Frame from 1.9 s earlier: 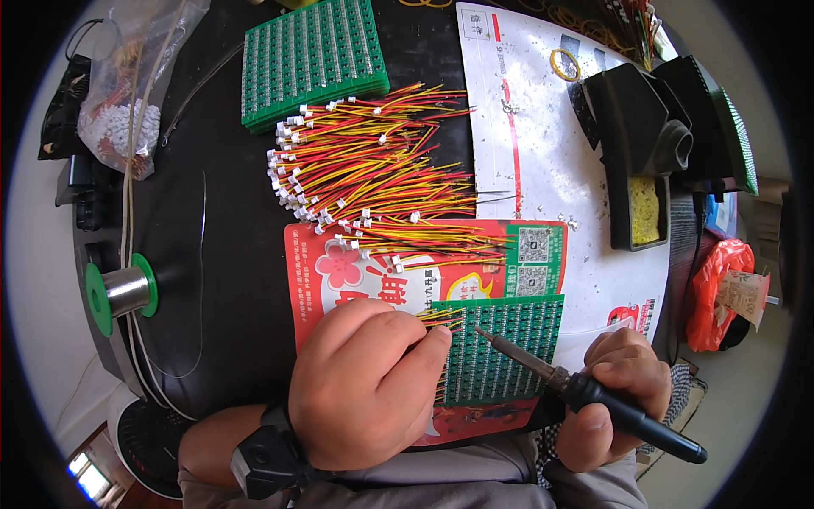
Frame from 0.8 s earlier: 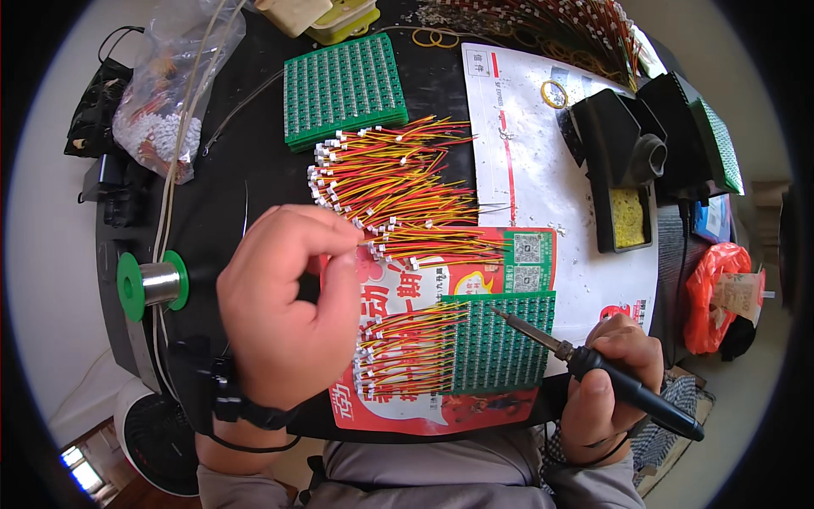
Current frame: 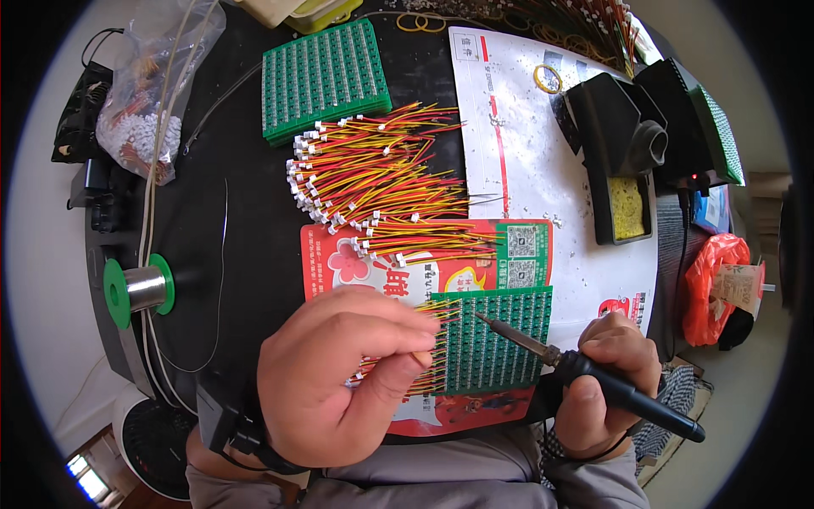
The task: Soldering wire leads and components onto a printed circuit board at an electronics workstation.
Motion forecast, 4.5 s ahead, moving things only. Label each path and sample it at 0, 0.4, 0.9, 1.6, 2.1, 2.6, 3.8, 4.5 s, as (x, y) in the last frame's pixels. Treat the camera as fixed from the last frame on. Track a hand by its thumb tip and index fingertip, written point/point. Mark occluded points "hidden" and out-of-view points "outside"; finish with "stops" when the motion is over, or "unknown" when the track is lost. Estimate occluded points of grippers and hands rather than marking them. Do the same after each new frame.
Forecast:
black soldering iron: (588, 373) (586, 374) (577, 381) (571, 383) (575, 384) (571, 385) (572, 384) (579, 382)
red and yellow wire lead with white connector: (421, 358) (450, 358) (432, 327) (433, 323) (430, 333) (434, 330) (433, 329) hidden
left hand: (410, 350)/(416, 338) (421, 353)/(449, 345) (419, 347)/(444, 332) stops
right hand: (558, 381)/(591, 346) (558, 382)/(588, 348) (544, 385)/(576, 354) (532, 391)/(565, 356) (541, 395)/(573, 359) (532, 392)/(566, 358) (535, 392)/(568, 357) (550, 397)/(582, 361)

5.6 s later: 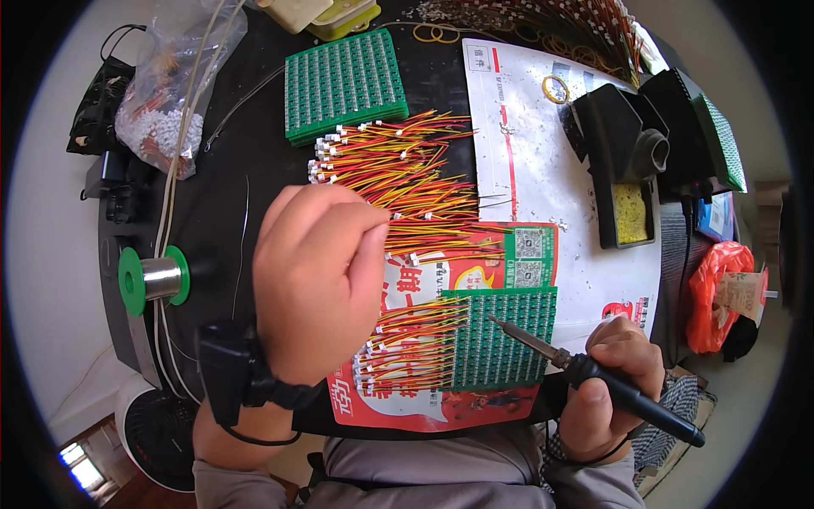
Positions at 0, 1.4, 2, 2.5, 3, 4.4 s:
black soldering iron: (595, 374) (587, 378) (586, 377) (585, 379) (582, 385) (575, 385)
red and yellow wire lead with white connector: (404, 224) (401, 316) (459, 364) (459, 371) (448, 344) (440, 329)
left hand: (368, 232)/(371, 221) (423, 345)/(419, 322) (437, 363)/(453, 341) (439, 364)/(452, 362) (432, 359)/(453, 349) (428, 354)/(450, 338)
right hand: (571, 384)/(597, 350) (561, 392)/(590, 355) (559, 390)/(588, 356) (558, 393)/(587, 355) (547, 393)/(578, 361) (542, 396)/(575, 362)

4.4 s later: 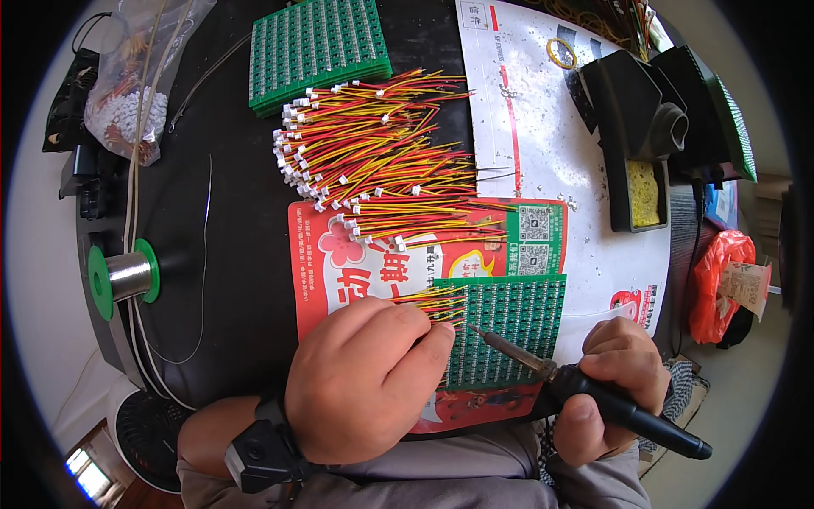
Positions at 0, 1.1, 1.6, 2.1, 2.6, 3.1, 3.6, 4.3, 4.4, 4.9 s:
red and yellow wire lead with white connector: hidden hidden hidden hidden hidden (416, 247) (385, 260) (420, 361) (427, 368) (451, 358)
left hand: (421, 349)/(447, 333) (426, 351)/(445, 337) (426, 351)/(448, 337) (425, 352)/(447, 337) (425, 352)/(446, 336) (354, 257)/(364, 241) (326, 268)/(322, 266) (395, 345)/(412, 330) (398, 346)/(417, 334) (431, 367)/(453, 358)

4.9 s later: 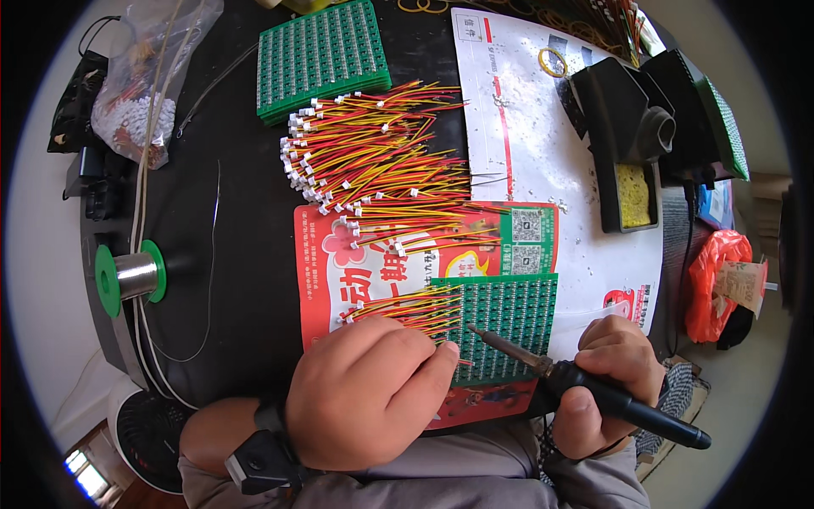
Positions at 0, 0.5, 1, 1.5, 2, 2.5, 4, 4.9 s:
red and yellow wire lead with white connector: (448, 355) (431, 330) (430, 331) (433, 343) (432, 339) (433, 338) (432, 336) hidden
left hand: (428, 364)/(449, 355) (421, 353)/(442, 342) (419, 353)/(439, 341) (418, 361)/(439, 347) (424, 353)/(438, 350) (425, 354)/(437, 349) (417, 359)/(439, 343) (346, 244)/(353, 227)
right hand: (552, 394)/(582, 357) (540, 393)/(574, 360) (543, 400)/(576, 366) (544, 415)/(576, 367) (542, 411)/(571, 369) (543, 414)/(578, 366) (552, 419)/(586, 364) (569, 406)/(603, 359)

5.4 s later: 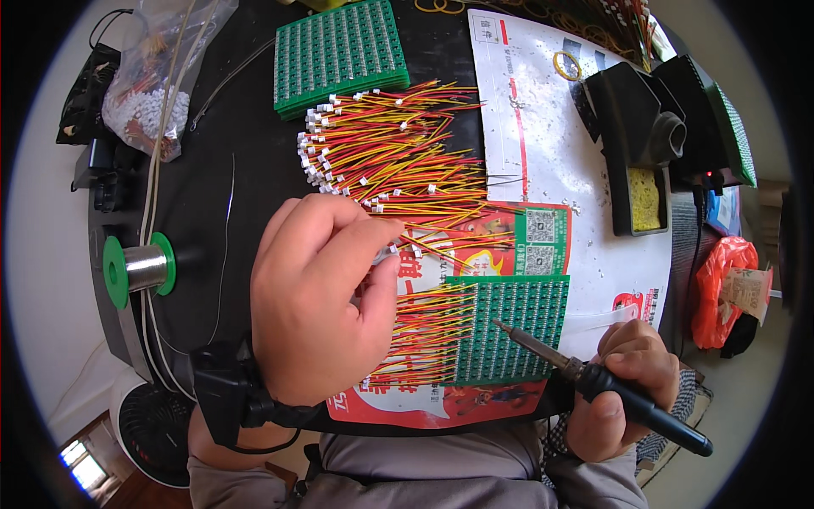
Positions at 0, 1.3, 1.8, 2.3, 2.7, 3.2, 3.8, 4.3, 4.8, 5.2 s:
black soldering iron: (603, 384) (604, 382) (598, 386) (596, 390) (593, 392) (587, 396) (583, 397) (593, 392) (587, 393) (582, 393)
red and yellow wire lead with white connector: (420, 246) (389, 274) (428, 349) (457, 362) (454, 350) (446, 338) (445, 336) (446, 325) (445, 338) (444, 336)
left hand: (372, 258)/(383, 237) (370, 287)/(386, 227) (407, 320)/(418, 316) (434, 364)/(464, 349) (431, 367)/(457, 354) (430, 359)/(451, 347) (429, 358)/(451, 345) (435, 349)/(453, 335) (437, 354)/(452, 346) (439, 353)/(452, 346)
right hand: (580, 404)/(612, 362) (581, 399)/(610, 360) (566, 396)/(599, 358) (564, 395)/(595, 364) (556, 399)/(590, 366) (550, 399)/(584, 370) (544, 403)/(576, 370) (564, 407)/(598, 367) (548, 399)/(584, 366) (542, 400)/(576, 368)

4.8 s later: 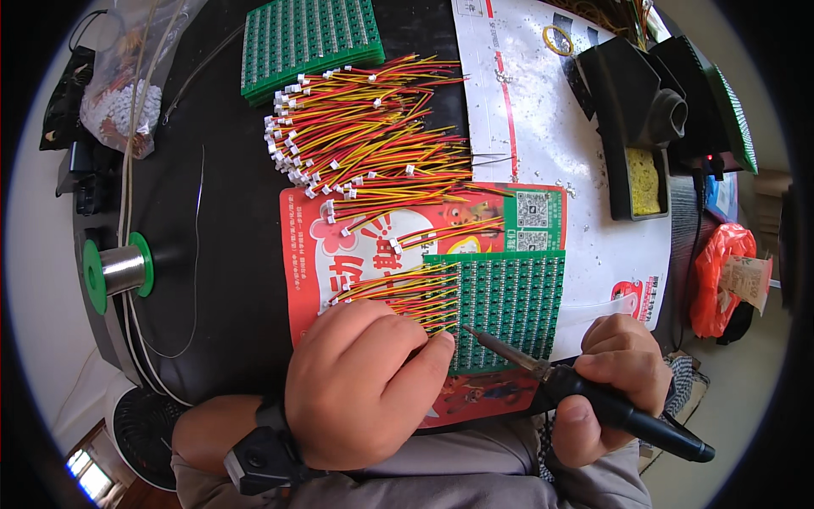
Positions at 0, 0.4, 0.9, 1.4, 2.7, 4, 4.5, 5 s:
black soldering iron: (586, 392) (581, 393) (585, 392) (583, 392) (595, 386) (606, 381) (598, 387) (595, 383)
red and yellow wire lead with white connector: hidden hidden hidden hidden hidden (374, 277) (421, 352) (450, 361)
right hand: (544, 399)/(583, 363) (538, 400)/(575, 365) (544, 411)/(582, 369) (541, 399)/(579, 365) (569, 433)/(603, 367) (580, 399)/(613, 355) (571, 406)/(604, 365) (563, 392)/(595, 357)

